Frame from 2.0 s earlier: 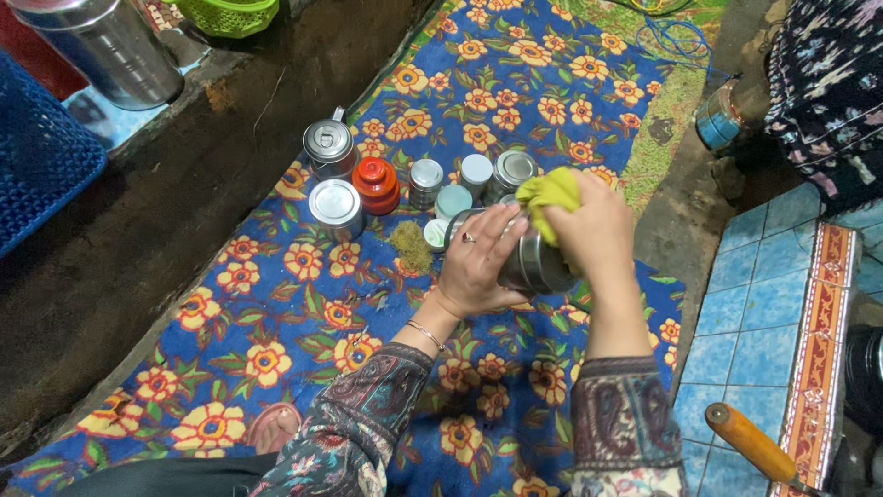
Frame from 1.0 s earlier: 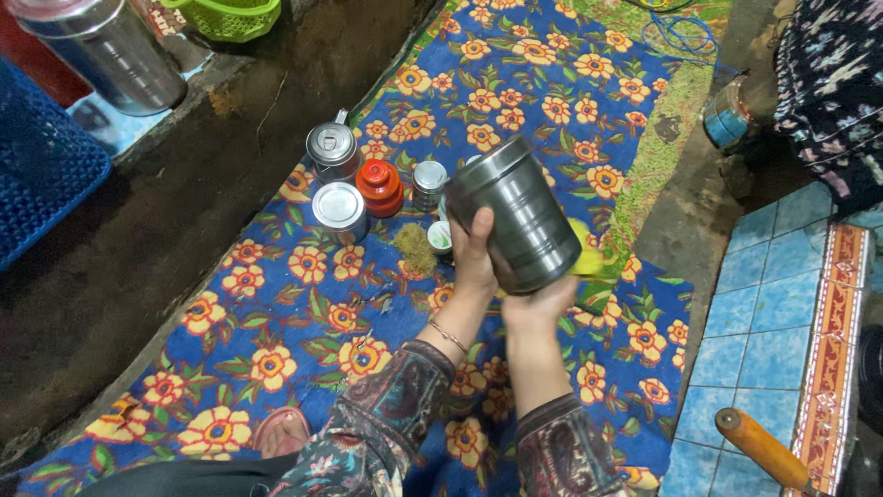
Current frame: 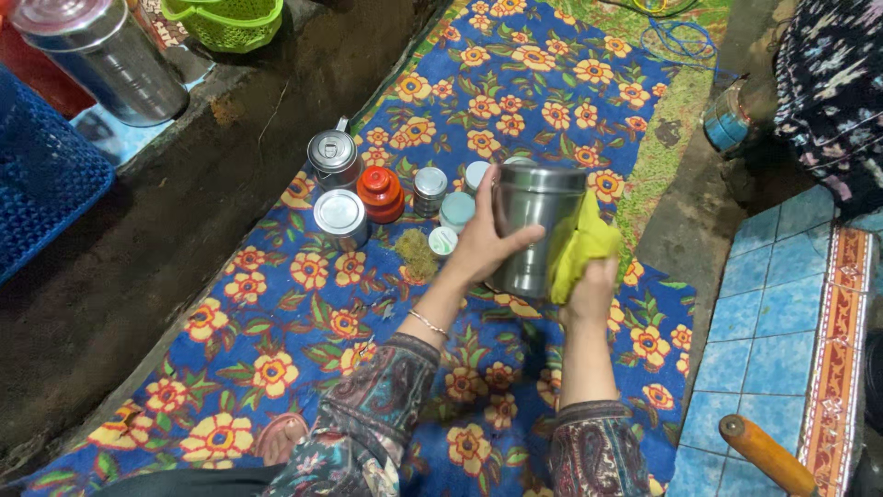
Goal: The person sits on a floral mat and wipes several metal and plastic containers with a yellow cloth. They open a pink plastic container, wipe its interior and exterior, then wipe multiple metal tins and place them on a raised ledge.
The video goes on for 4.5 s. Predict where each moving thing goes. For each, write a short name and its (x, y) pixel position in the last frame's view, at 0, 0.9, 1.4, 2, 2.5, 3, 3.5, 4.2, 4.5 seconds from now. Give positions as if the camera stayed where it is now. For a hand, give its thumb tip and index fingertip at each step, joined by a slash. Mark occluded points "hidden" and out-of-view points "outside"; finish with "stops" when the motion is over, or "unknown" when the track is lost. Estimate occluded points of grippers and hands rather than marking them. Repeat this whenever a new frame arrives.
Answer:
large steel canister: (538, 228) (513, 208) (486, 177) (459, 143) (410, 59) outside outside outside outside
yellow cloth: (582, 246) (533, 287) (549, 256) (494, 211) (463, 122) outside outside outside outside
left hand: (535, 232)/(490, 166) (524, 233)/(454, 171) (511, 207)/(421, 142) (485, 170)/(399, 118) (444, 70)/(344, 30) outside outside outside outside
right hand: (589, 241)/(577, 224) (557, 249)/(534, 223) (577, 240)/(551, 222) (492, 212)/(496, 177) (464, 138)/(468, 71) (229, 10)/outside outside outside outside

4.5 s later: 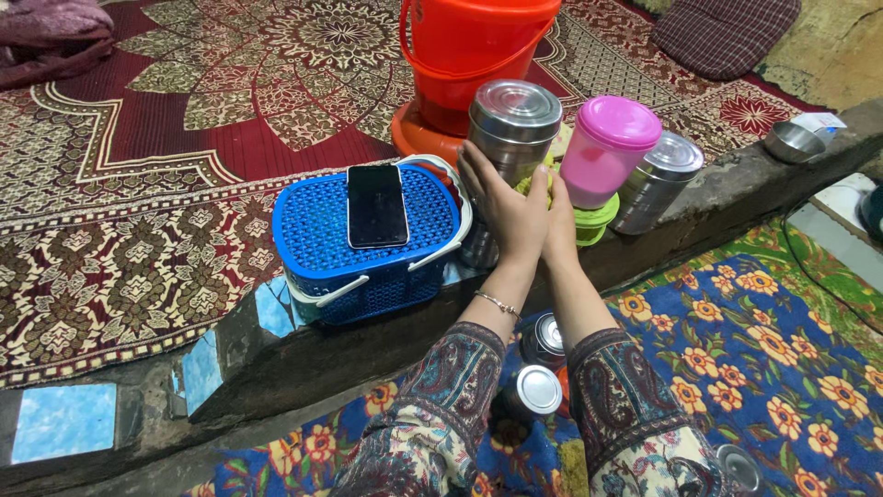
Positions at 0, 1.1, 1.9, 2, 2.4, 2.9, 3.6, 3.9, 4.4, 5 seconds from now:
large steel canister: (512, 135) (483, 179) stops
yellow cloth: (535, 186) (666, 273) (824, 470) (831, 470) (792, 483) (732, 495) outside outside outside outside
small steel tin: (702, 461) (702, 461) (702, 461) (702, 461) (702, 461) (706, 456) outside outside outside outside
left hand: (543, 169)/(463, 144) (645, 304)/(634, 248) (645, 366)/(653, 324) (679, 398)/(693, 352) (730, 483)/(747, 431) outside/(740, 434) outside outside outside outside
right hand: (527, 193)/(546, 168) (655, 301)/(677, 241) (824, 487)/(851, 440) (830, 486)/(857, 445) outside/(795, 463) outside/(741, 482) outside outside outside outside

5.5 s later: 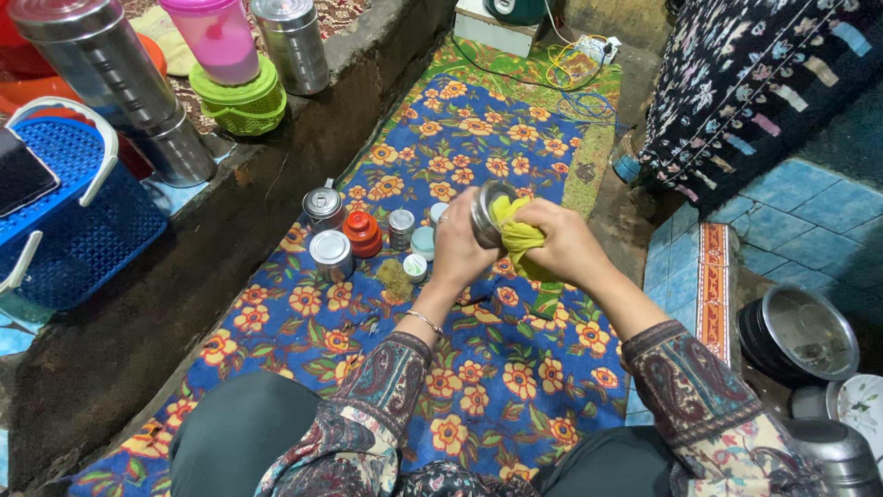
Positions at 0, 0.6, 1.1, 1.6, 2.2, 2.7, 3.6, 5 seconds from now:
yellow cloth: (520, 232) (540, 248) (534, 260) (525, 262) (520, 260) (536, 219) (507, 193) (493, 207)
small steel tin: (491, 215) (509, 251) (504, 263) (495, 257) (496, 260) (469, 223) (480, 232) (473, 230)
left hand: (512, 236)/(479, 183) (525, 281)/(498, 220) (525, 293)/(489, 244) (515, 282)/(479, 234) (514, 284)/(486, 231) (457, 209)/(434, 197) (454, 211)/(468, 195) (434, 208)/(453, 197)
right hand: (525, 239)/(517, 219) (544, 249)/(535, 230) (541, 266)/(532, 247) (532, 270)/(521, 246) (530, 269)/(518, 247) (542, 217)/(529, 196) (498, 223)/(501, 169) (498, 229)/(487, 162)

